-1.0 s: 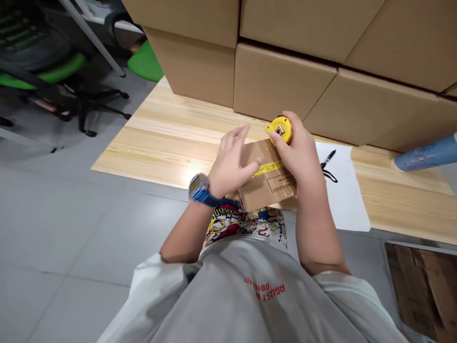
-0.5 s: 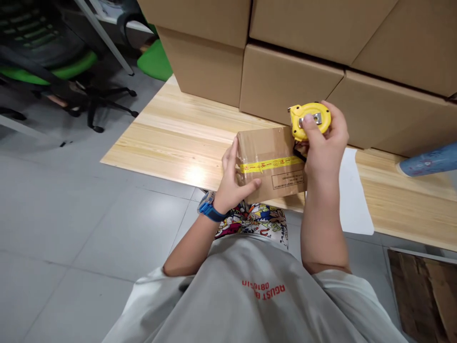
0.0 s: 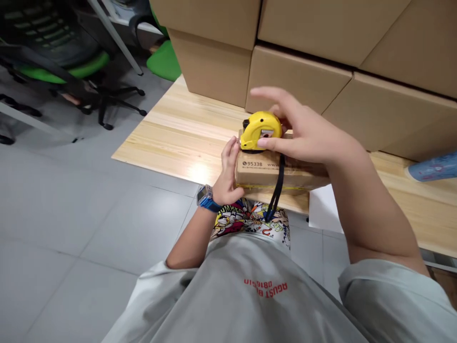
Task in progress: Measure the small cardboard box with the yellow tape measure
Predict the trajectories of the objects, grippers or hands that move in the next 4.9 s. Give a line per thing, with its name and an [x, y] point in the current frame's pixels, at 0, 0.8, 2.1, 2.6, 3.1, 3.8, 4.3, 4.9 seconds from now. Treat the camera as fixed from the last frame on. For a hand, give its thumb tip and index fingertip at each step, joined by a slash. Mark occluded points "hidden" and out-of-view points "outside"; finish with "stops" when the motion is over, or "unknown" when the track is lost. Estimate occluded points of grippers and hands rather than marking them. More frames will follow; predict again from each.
small cardboard box: [280, 167] [289, 166] [294, 164] [304, 155] stops
yellow tape measure: [261, 132] [289, 140] [307, 141] [296, 162] [377, 214] [314, 159] [319, 160] [310, 158]
black pen: [341, 162] [341, 162] [341, 162] [341, 162] [343, 167] [342, 150] [347, 147] [353, 147]
left hand: [250, 192]/[236, 145] [266, 176]/[263, 142] [267, 174]/[268, 143] [286, 194]/[285, 136] [365, 219]/[372, 170] [310, 156]/[309, 135] [318, 156]/[314, 136] [307, 153]/[309, 136]
right hand: [259, 147]/[247, 99] [289, 152]/[272, 127] [308, 148]/[292, 127] [407, 108]/[387, 99] [339, 161]/[337, 155] [320, 153]/[320, 154] [320, 156]/[325, 156] [324, 154]/[330, 153]

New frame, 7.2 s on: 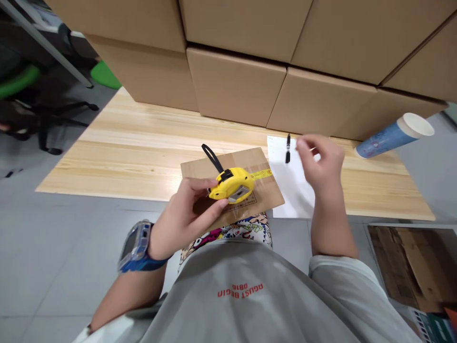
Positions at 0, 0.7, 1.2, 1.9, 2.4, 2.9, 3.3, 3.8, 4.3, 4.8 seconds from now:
small cardboard box: [232, 186] [232, 186] [231, 188] [227, 180] [238, 175] [240, 173] [240, 173] [225, 179] [228, 184] [236, 186]
yellow tape measure: [233, 186] [233, 183] [219, 155] [219, 167] [266, 161] [298, 153] [292, 153] [227, 167] [218, 180] [255, 147]
black pen: [288, 149] [297, 176] [291, 181] stops
left hand: [223, 203]/[216, 186] [228, 195]/[221, 178] [218, 189]/[194, 152] [203, 185]/[207, 164] [199, 187]/[206, 166] [195, 184]/[205, 165] [195, 184]/[205, 165] [196, 185]/[203, 164] [204, 195]/[204, 167] [214, 198]/[220, 176]
right hand: [294, 143]/[291, 142] [294, 178]/[298, 170] [214, 174]/[206, 142] [222, 178]/[210, 160] [268, 171]/[259, 152] [297, 163]/[293, 143] [291, 163]/[286, 143] [231, 176]/[219, 157] [223, 191]/[207, 167] [247, 155]/[252, 132]

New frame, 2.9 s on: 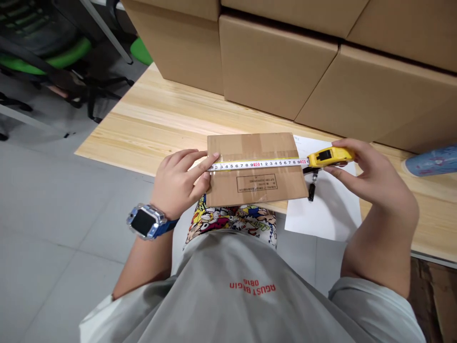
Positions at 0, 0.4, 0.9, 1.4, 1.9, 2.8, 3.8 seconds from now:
small cardboard box: [256, 170] [256, 169] [239, 174] [241, 180] [250, 184] [253, 191] [268, 184]
yellow tape measure: [330, 157] [323, 156] [243, 161] [231, 175] [279, 143] [264, 151] [291, 239]
left hand: [207, 173]/[220, 155] [207, 173]/[220, 155] [207, 175]/[218, 153] [214, 187]/[218, 157] [224, 192]/[234, 170] [246, 153]/[257, 140] [245, 154]/[256, 142]
right hand: [326, 169]/[327, 144] [319, 168]/[318, 143] [246, 172]/[236, 149] [234, 187]/[221, 159] [267, 150]/[279, 125] [259, 157]/[260, 139] [281, 238]/[289, 221]

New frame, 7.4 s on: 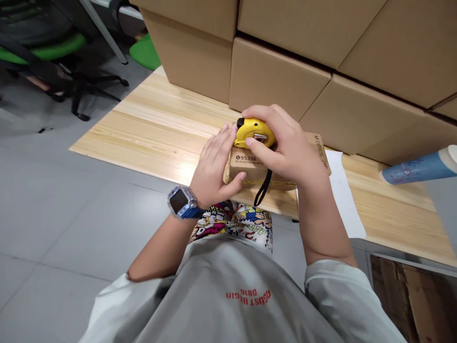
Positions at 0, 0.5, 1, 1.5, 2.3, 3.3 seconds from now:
small cardboard box: [277, 164] [277, 166] [295, 163] [306, 169] [303, 167] [267, 175]
yellow tape measure: [255, 133] [276, 139] [336, 147] [381, 161] [364, 162] [259, 150]
left hand: [247, 181]/[239, 133] [256, 174]/[253, 141] [258, 175]/[260, 144] [259, 173]/[261, 146] [257, 174]/[261, 147] [256, 168]/[254, 137]
right hand: [251, 142]/[237, 119] [272, 148]/[264, 125] [324, 155]/[324, 132] [368, 168]/[380, 148] [351, 169]/[364, 146] [257, 168]/[245, 129]

